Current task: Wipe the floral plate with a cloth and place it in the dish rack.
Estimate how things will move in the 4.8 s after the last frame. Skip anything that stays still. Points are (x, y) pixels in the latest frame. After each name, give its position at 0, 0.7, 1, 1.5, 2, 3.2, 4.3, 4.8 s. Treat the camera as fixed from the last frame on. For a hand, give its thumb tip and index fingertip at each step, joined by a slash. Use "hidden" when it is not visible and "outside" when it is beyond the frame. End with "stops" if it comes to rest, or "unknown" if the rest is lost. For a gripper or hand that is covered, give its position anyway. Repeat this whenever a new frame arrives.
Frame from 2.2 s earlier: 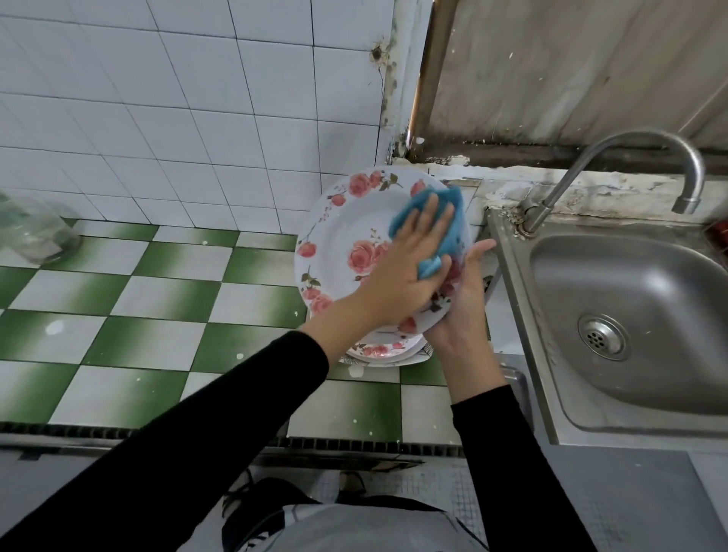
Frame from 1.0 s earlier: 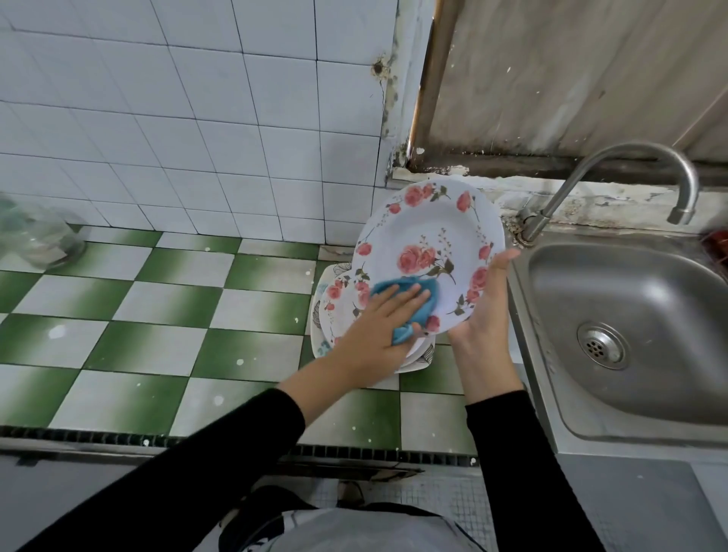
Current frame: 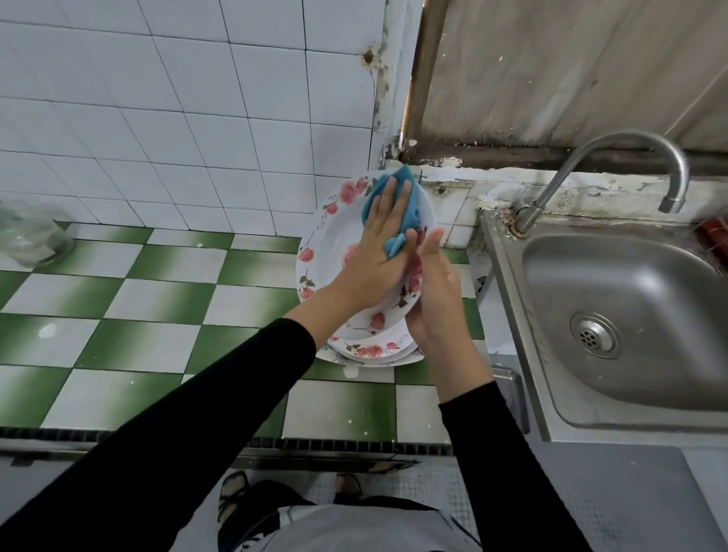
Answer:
blue cloth: (394, 206) (435, 291) (402, 194) (355, 208) (436, 257) (327, 257) (383, 225) (399, 237)
white plate with red roses: (366, 256) (416, 244) (371, 246) (398, 238) (392, 243) (389, 239) (404, 271) (390, 270)
left hand: (412, 230)/(401, 187) (440, 310)/(451, 274) (419, 215)/(406, 175) (377, 231)/(363, 190) (445, 277)/(447, 236) (362, 259)/(355, 242) (394, 226)/(392, 203) (414, 250)/(415, 215)
right hand: (431, 233)/(398, 230) (492, 236)/(447, 232) (450, 225)/(411, 221) (478, 223)/(431, 210) (476, 240)/(428, 233) (457, 263)/(438, 269) (429, 241)/(409, 231) (435, 237)/(412, 227)

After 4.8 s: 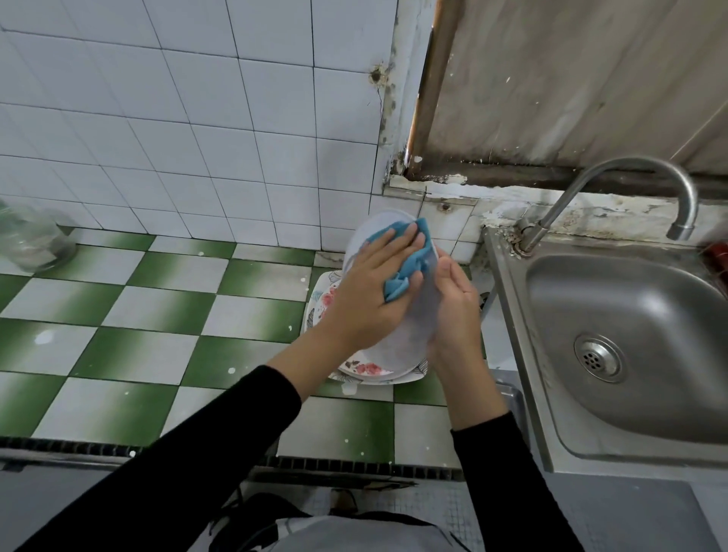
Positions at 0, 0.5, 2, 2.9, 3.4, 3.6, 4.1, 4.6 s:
blue cloth: (402, 258) (351, 275) (353, 291) (377, 303) (388, 296) (321, 274) (294, 276) (378, 272)
white plate with red roses: (391, 291) (413, 276) (409, 282) (420, 282) (417, 274) (389, 281) (391, 290) (366, 309)
left hand: (416, 273)/(419, 236) (361, 276)/(361, 252) (363, 292)/(357, 262) (391, 319)/(384, 276) (392, 310)/(401, 274) (344, 275)/(339, 258) (310, 274)/(304, 268) (396, 287)/(385, 243)
right hand: (438, 259)/(415, 249) (473, 272)/(460, 259) (466, 279)/(453, 264) (482, 277)/(466, 265) (454, 274)/(441, 271) (451, 285)/(463, 290) (467, 289)/(439, 284) (445, 289)/(403, 286)

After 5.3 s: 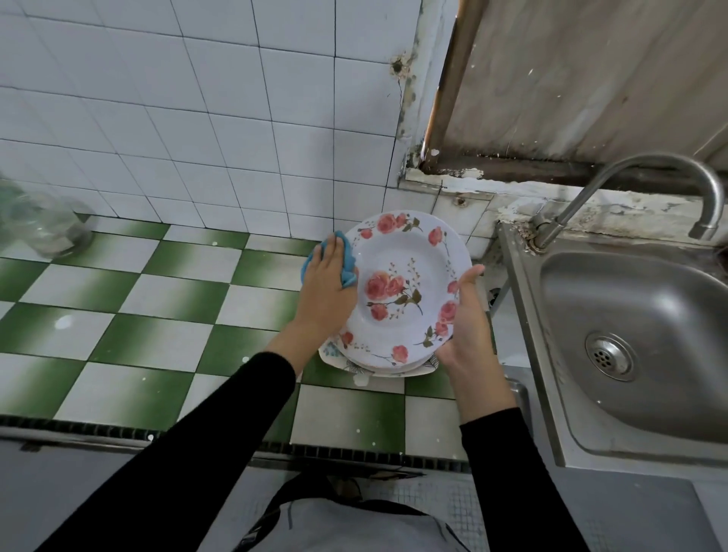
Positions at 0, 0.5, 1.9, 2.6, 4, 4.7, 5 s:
blue cloth: (333, 261) (388, 308) outside outside outside outside outside
white plate with red roses: (398, 289) (361, 283) outside outside outside outside outside
left hand: (352, 267)/(335, 235) (405, 326)/(420, 287) outside outside outside outside outside
right hand: (476, 263)/(437, 263) (438, 245)/(400, 263) outside outside outside outside outside

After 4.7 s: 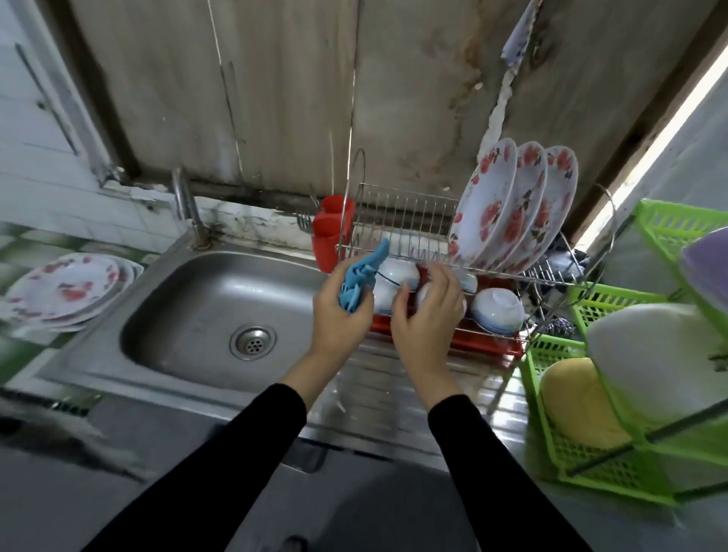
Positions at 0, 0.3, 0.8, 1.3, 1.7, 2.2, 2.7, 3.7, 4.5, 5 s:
blue cloth: (361, 278) (255, 327) outside outside outside outside outside outside outside outside
white plate with red roses: (63, 286) (63, 286) (63, 286) (63, 286) (66, 287) (89, 297) (88, 297) (109, 295) (105, 288) (87, 268)
left hand: (368, 291)/(370, 262) (262, 342)/(263, 314) outside outside outside outside outside outside outside outside
right hand: (407, 284)/(426, 266) (298, 335)/(310, 317) (78, 372)/(97, 362) outside (32, 298)/(62, 291) (64, 306)/(76, 308) (59, 316)/(67, 304) (83, 309)/(97, 300) (80, 296)/(93, 289) (62, 270)/(66, 266)

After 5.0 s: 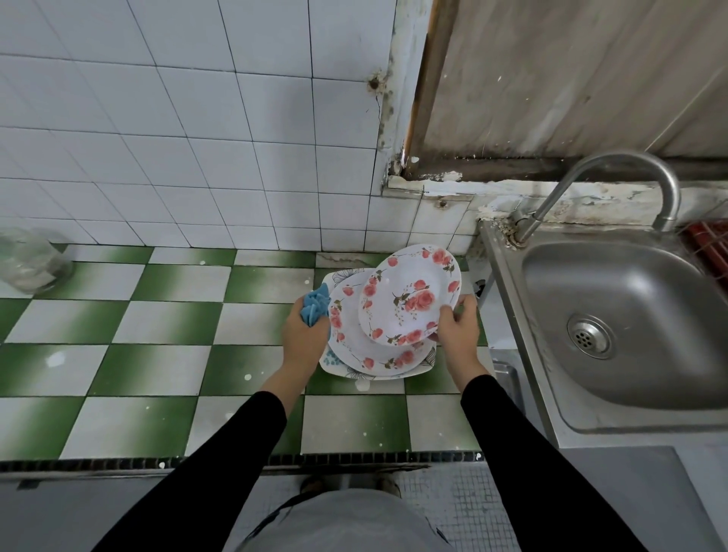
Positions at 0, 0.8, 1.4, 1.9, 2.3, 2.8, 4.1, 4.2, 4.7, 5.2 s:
blue cloth: (315, 304) (318, 293) (347, 285) (392, 271) (390, 315) (381, 244) (351, 260) (361, 287) (411, 256) (381, 226)
white plate with red roses: (411, 295) (400, 295) (396, 279) (371, 282) (395, 274) (356, 279) (383, 266) (397, 264) (369, 262) (352, 278)
left hand: (329, 312)/(320, 297) (327, 300)/(318, 284) (356, 287)/(345, 263) (415, 286)/(403, 254) (406, 330)/(405, 297) (406, 263)/(385, 221) (369, 284)/(359, 241) (376, 308)/(373, 269) (425, 277)/(418, 231) (403, 248)/(388, 200)
right hand: (445, 310)/(449, 305) (445, 282)/(439, 284) (434, 250)/(422, 263) (429, 254)/(393, 258) (454, 248)/(414, 247) (433, 251)/(388, 246) (453, 240)/(416, 239) (462, 240)/(428, 239) (452, 249)/(405, 240) (440, 251)/(395, 243)

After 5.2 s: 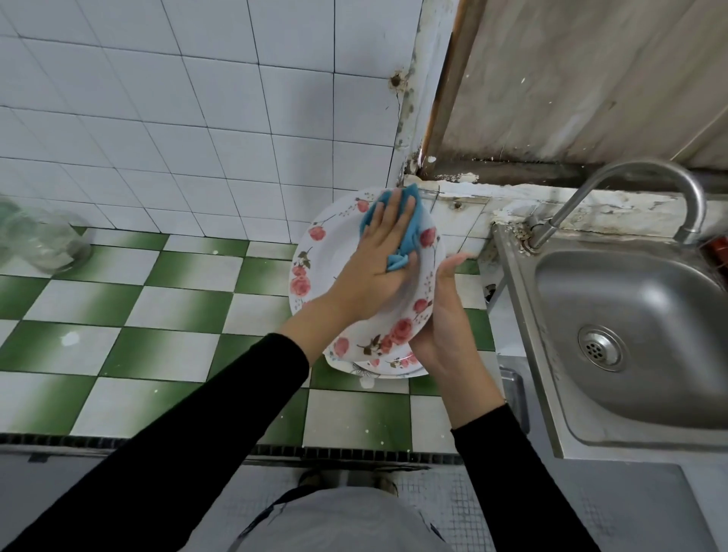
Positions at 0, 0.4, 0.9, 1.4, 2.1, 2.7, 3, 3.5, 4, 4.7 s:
blue cloth: (396, 224) (360, 219) (399, 308) (432, 288) (382, 320) (373, 311) (390, 316) (304, 309) (291, 273) (405, 266)
white plate with red roses: (364, 274) (373, 272) (444, 238) (408, 236) (404, 281) (401, 283) (403, 263) (376, 271) (401, 284) (388, 269)
left hand: (416, 248)/(404, 199) (382, 245)/(371, 196) (409, 334)/(417, 287) (434, 311)/(446, 259) (396, 338)/(399, 300) (388, 326)/(389, 295) (396, 335)/(404, 298) (331, 291)/(323, 275) (302, 267)/(294, 262) (419, 290)/(421, 242)
right hand: (454, 252)/(408, 242) (448, 242)/(410, 243) (528, 234)/(476, 210) (477, 218)/(442, 231) (464, 255)/(434, 256) (456, 251)/(426, 254) (473, 236)/(424, 238) (456, 284)/(423, 281) (450, 259)/(434, 255) (433, 246)/(408, 247)

